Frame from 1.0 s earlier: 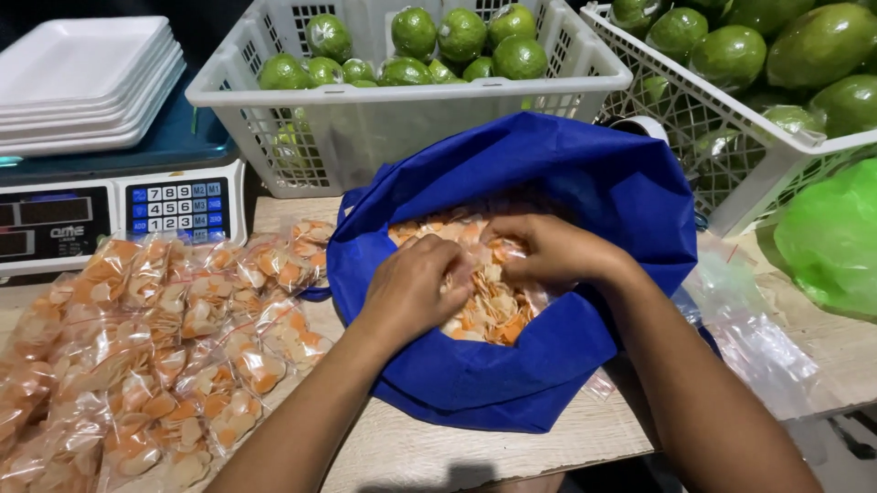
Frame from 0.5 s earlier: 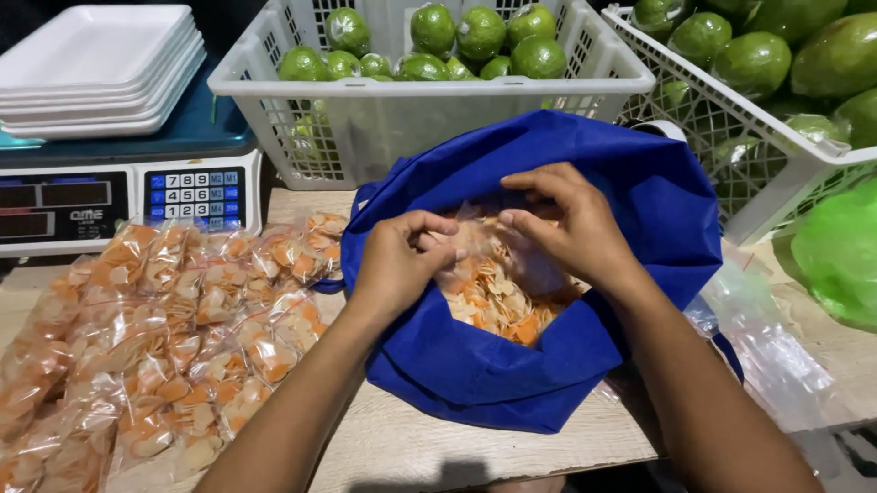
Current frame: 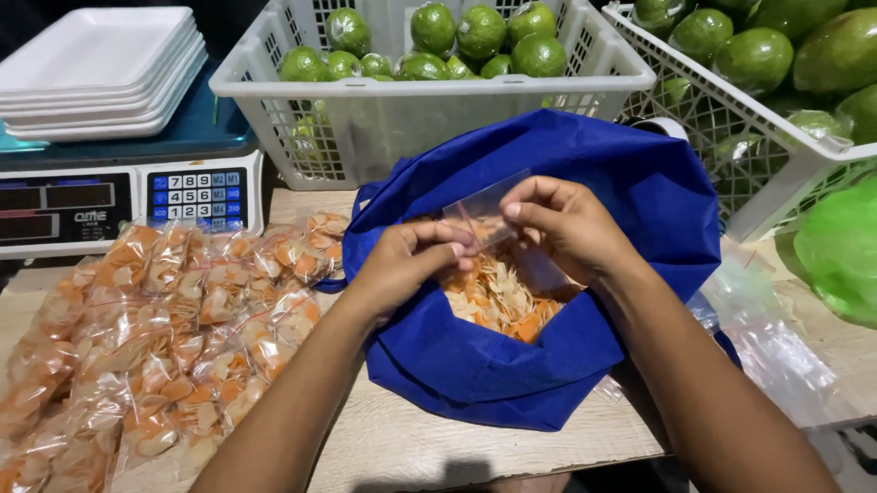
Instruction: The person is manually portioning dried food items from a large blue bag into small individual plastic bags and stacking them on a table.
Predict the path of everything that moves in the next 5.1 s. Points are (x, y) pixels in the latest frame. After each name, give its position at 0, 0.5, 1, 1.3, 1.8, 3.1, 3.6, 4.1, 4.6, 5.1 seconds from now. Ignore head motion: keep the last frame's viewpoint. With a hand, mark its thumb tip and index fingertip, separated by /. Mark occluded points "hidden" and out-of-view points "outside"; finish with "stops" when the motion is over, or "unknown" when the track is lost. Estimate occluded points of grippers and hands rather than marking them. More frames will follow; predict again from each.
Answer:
small clear zip bag: (486, 216) (487, 220) (482, 219) (453, 224) (460, 231) (459, 242) (457, 240) (469, 256) stops
pinch of orange and cream dried chips: hidden hidden hidden hidden hidden hidden hidden (502, 224) (493, 235) (480, 253)
left hand: (464, 246)/(477, 237) (459, 243)/(466, 240) (457, 240)/(466, 239) (455, 246)/(456, 240) (474, 253)/(471, 251) (475, 267)/(460, 203) (483, 267)/(462, 209) (497, 282)/(479, 233) stops
right hand: (506, 211)/(506, 206) (501, 215)/(500, 209) (500, 215)/(498, 210) (509, 205)/(518, 171) (472, 242)/(475, 244) (494, 242)/(495, 226) (502, 278)/(491, 266) (503, 229)/(501, 213) (496, 244)/(492, 226) (497, 256)/(487, 239)

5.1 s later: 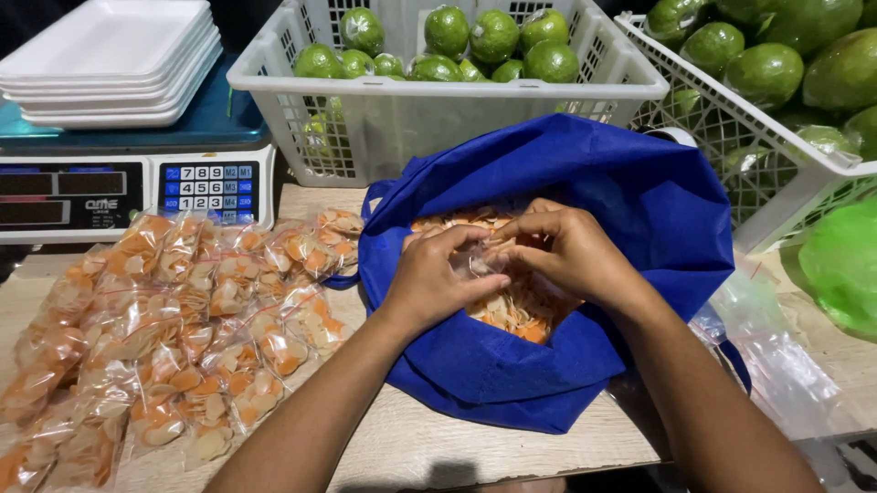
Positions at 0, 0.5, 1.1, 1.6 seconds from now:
left hand: (507, 283)/(492, 235) (505, 282)/(490, 234) (498, 268)/(479, 220) (505, 277)/(489, 231)
right hand: (506, 257)/(496, 239) (507, 231)/(500, 222) (507, 289)/(505, 284) (492, 246)/(486, 227)

